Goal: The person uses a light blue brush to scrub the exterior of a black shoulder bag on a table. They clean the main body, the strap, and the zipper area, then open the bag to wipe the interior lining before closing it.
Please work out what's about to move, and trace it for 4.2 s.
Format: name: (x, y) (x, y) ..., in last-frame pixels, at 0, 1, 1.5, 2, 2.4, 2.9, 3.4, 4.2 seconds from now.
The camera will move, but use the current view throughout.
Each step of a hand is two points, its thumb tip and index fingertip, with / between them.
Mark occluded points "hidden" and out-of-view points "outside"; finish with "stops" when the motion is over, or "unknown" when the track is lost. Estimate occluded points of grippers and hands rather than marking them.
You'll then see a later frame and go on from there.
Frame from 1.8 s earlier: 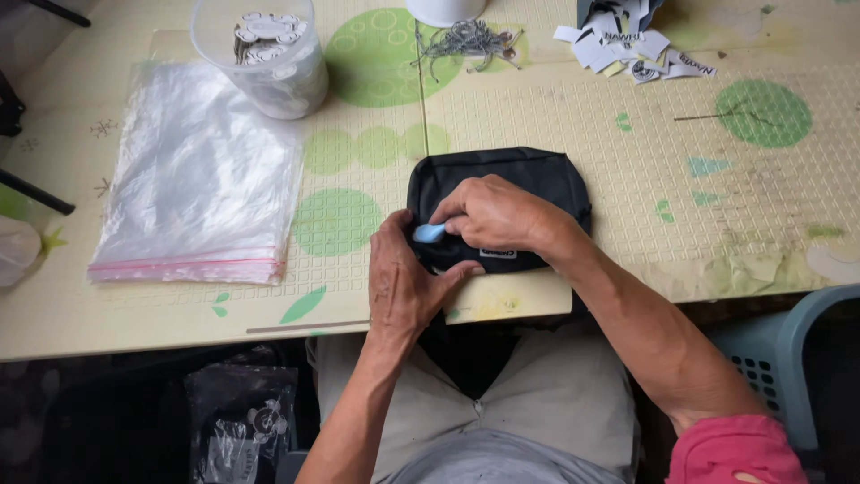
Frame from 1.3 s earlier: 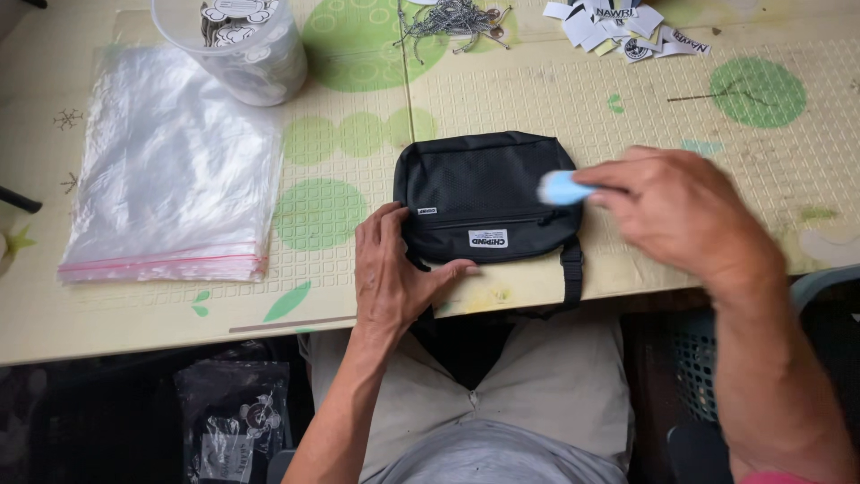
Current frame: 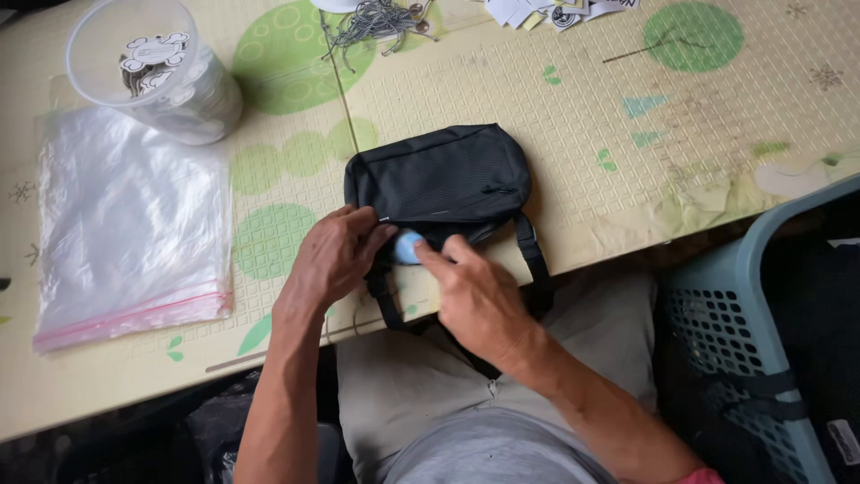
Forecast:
black shoulder bag: (438, 186) (432, 167) (431, 162) (424, 156) (429, 153) (411, 140) (412, 156) (412, 162)
light blue brush: (414, 251) (495, 207) (390, 247) (384, 203) (402, 179) (395, 161) (362, 228) (364, 226)
left hand: (389, 231)/(365, 245) (390, 204)/(376, 218) (387, 195)/(370, 208) (348, 160)/(372, 206) (359, 187)/(367, 190) (362, 246)/(337, 202) (348, 241)/(339, 213) (345, 252)/(332, 216)
right hand: (445, 275)/(422, 247) (513, 234)/(496, 200) (412, 255)/(381, 235) (411, 219)/(379, 203) (414, 226)/(402, 174) (408, 204)/(393, 152) (383, 231)/(365, 225) (388, 236)/(365, 227)

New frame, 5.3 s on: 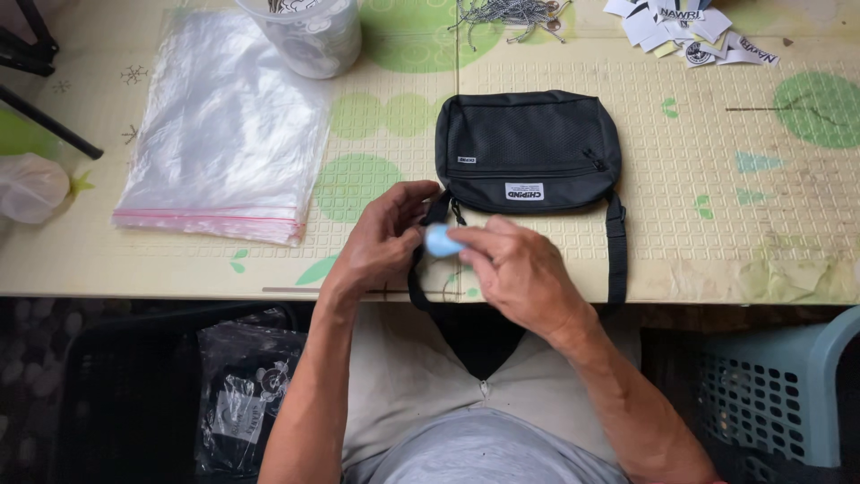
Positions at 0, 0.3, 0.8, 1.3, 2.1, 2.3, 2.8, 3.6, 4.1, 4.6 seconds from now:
light blue brush: (447, 242) (496, 186) (499, 185) (501, 185) (470, 185) (476, 193) (483, 195) (457, 208) (485, 220) (658, 204)
left hand: (425, 233)/(437, 188) (447, 226)/(439, 207) (458, 231)/(453, 209) (466, 230)/(440, 209) (468, 209)/(446, 193) (466, 207)/(447, 192) (465, 205)/(442, 190) (448, 216)/(435, 192) (446, 219)/(434, 187) (604, 243)/(593, 218)
right hand: (467, 244)/(450, 232) (511, 198)/(499, 182) (512, 199)/(501, 180) (514, 196)/(502, 180) (488, 181)/(466, 171) (495, 184)/(477, 188) (498, 203)/(485, 199) (477, 214)/(466, 210) (504, 236)/(489, 217) (667, 221)/(682, 195)

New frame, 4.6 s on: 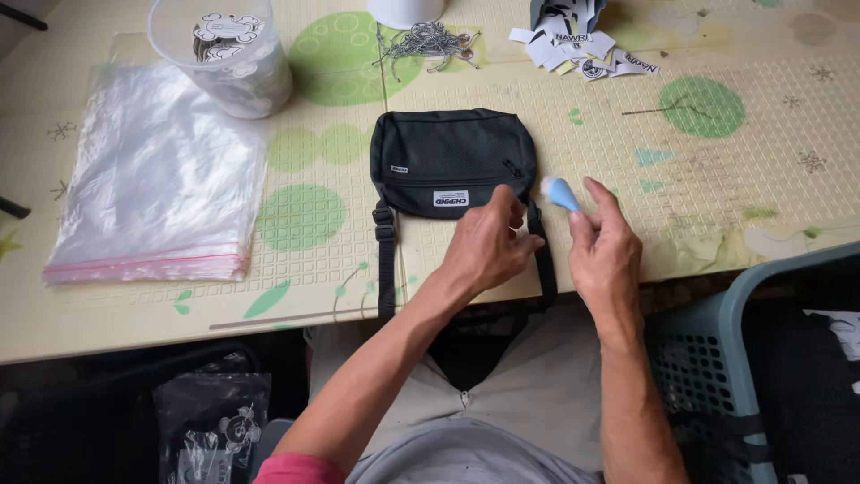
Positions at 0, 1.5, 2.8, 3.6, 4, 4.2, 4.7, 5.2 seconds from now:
light blue brush: (566, 199) (553, 227) (543, 204) (557, 222) (539, 218) (550, 223) (519, 229) (457, 203)
left hand: (527, 239)/(514, 219) (524, 235)/(533, 201) (523, 227)/(520, 218) (520, 221)/(518, 210) (518, 221)/(520, 207) (518, 222)/(521, 205) (427, 213)/(429, 198) (416, 171)/(416, 182)
right hand: (575, 213)/(584, 189) (579, 235)/(557, 215) (572, 210)/(549, 196) (572, 239)/(557, 219) (554, 238)/(539, 218) (561, 235)/(548, 214) (536, 245)/(522, 224) (481, 232)/(456, 198)

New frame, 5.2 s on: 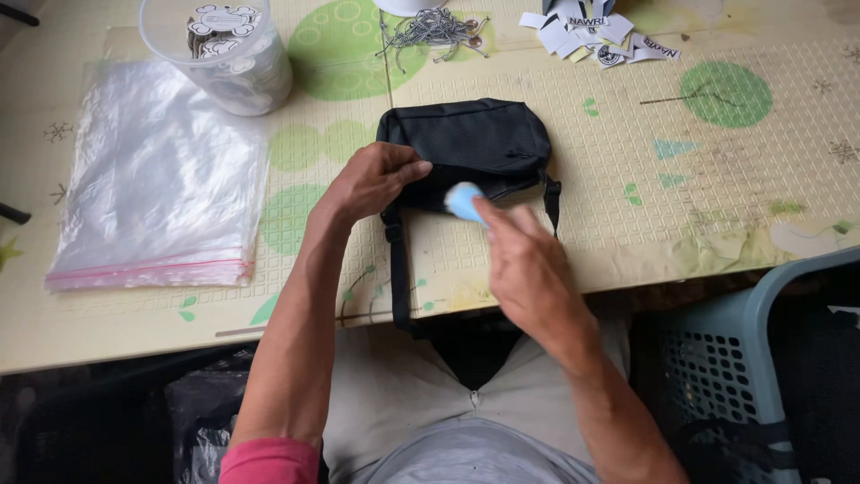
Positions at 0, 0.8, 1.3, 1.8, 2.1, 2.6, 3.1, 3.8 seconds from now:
light blue brush: (469, 206) (447, 253) (524, 187) (534, 172) (529, 119) (400, 132) (526, 127) (503, 157)
left hand: (424, 169)/(424, 180) (430, 164)/(427, 178) (427, 162)/(429, 176) (437, 208)/(431, 191) (441, 205)/(401, 135) (442, 205)/(357, 114) (444, 210)/(381, 125) (446, 208)/(391, 141)
right hand: (494, 235)/(468, 200) (471, 253)/(444, 227) (540, 218)/(528, 191) (554, 183)/(540, 158) (540, 140)/(532, 117) (410, 144)/(397, 126) (536, 142)/(526, 139) (541, 153)/(516, 139)

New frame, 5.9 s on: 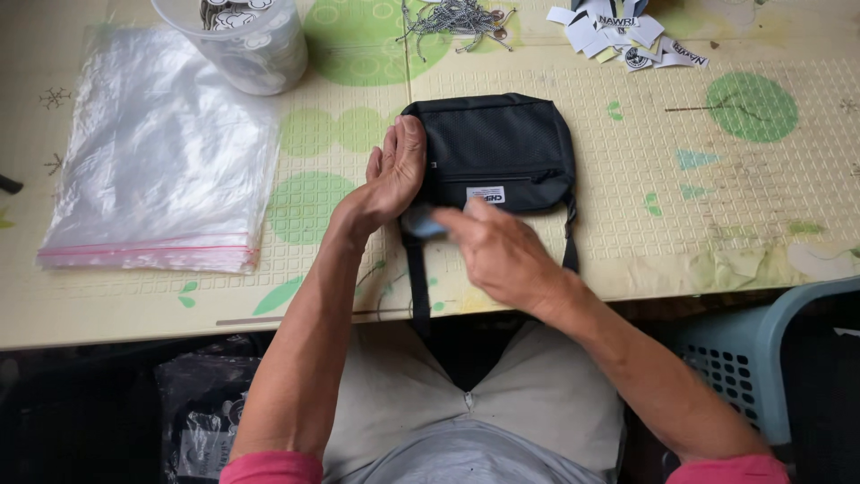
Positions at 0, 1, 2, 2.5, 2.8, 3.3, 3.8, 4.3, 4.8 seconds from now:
black shoulder bag: (488, 153) (487, 156) (485, 155) (490, 158) (503, 155) (472, 154) (463, 160) (460, 159) (505, 160)
light blue brush: (430, 223) (577, 233) (591, 144) (576, 127) (590, 151) (608, 134) (544, 100) (555, 106) (555, 108)
left hand: (365, 157)/(401, 122) (471, 183)/(420, 131) (479, 189)/(428, 133) (481, 189)/(429, 135) (492, 174)/(476, 123) (546, 106)/(534, 108) (529, 117)/(508, 105) (527, 116)/(511, 103) (516, 108)/(490, 91)
right hand: (461, 239)/(435, 217) (599, 250)/(579, 222) (611, 141)/(586, 144) (594, 129)/(572, 124) (592, 174)/(592, 143) (618, 152)/(611, 133) (566, 116)/(550, 106) (579, 123)/(562, 114) (549, 145)/(562, 107)

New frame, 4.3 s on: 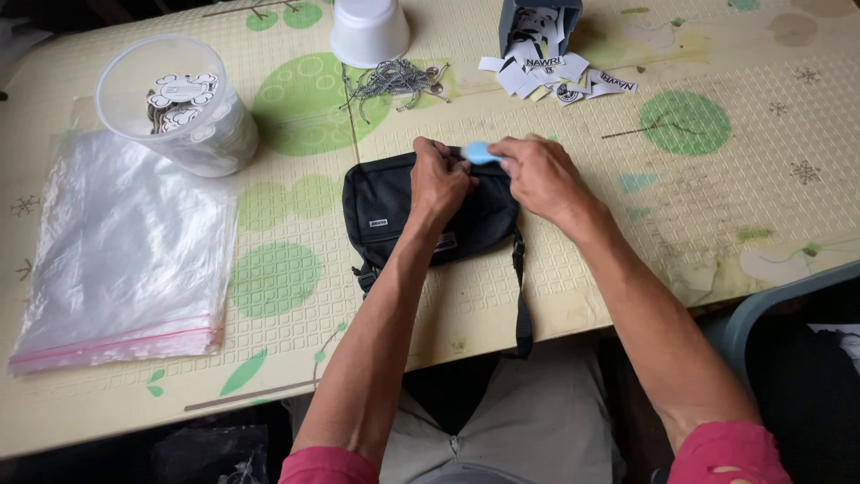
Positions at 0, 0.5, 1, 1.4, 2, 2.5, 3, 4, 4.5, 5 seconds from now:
black shoulder bag: (410, 210) (451, 207) (431, 204) (458, 200) (430, 207) (430, 215) (431, 210) (428, 210) (428, 214) (431, 208)
light blue brush: (485, 153) (485, 156) (482, 157) (342, 193) (575, 148) (576, 178) (579, 191) stops
left hand: (466, 162)/(450, 151) (453, 157)/(427, 144) (372, 197)/(366, 190) (407, 232)/(376, 206) (410, 232)/(387, 201) (406, 260)/(400, 254) (393, 232)/(395, 237) (393, 220)/(389, 243) (426, 266)/(402, 246) (449, 248)/(444, 252)
right hand: (513, 165)/(497, 158) (489, 188)/(495, 151) (479, 196)/(492, 156) (376, 190)/(352, 178) (579, 166)/(585, 148) (576, 191)/(599, 170) (406, 272)/(408, 262) (380, 273)/(389, 264) (508, 266)/(517, 262) (482, 254)/(488, 252)

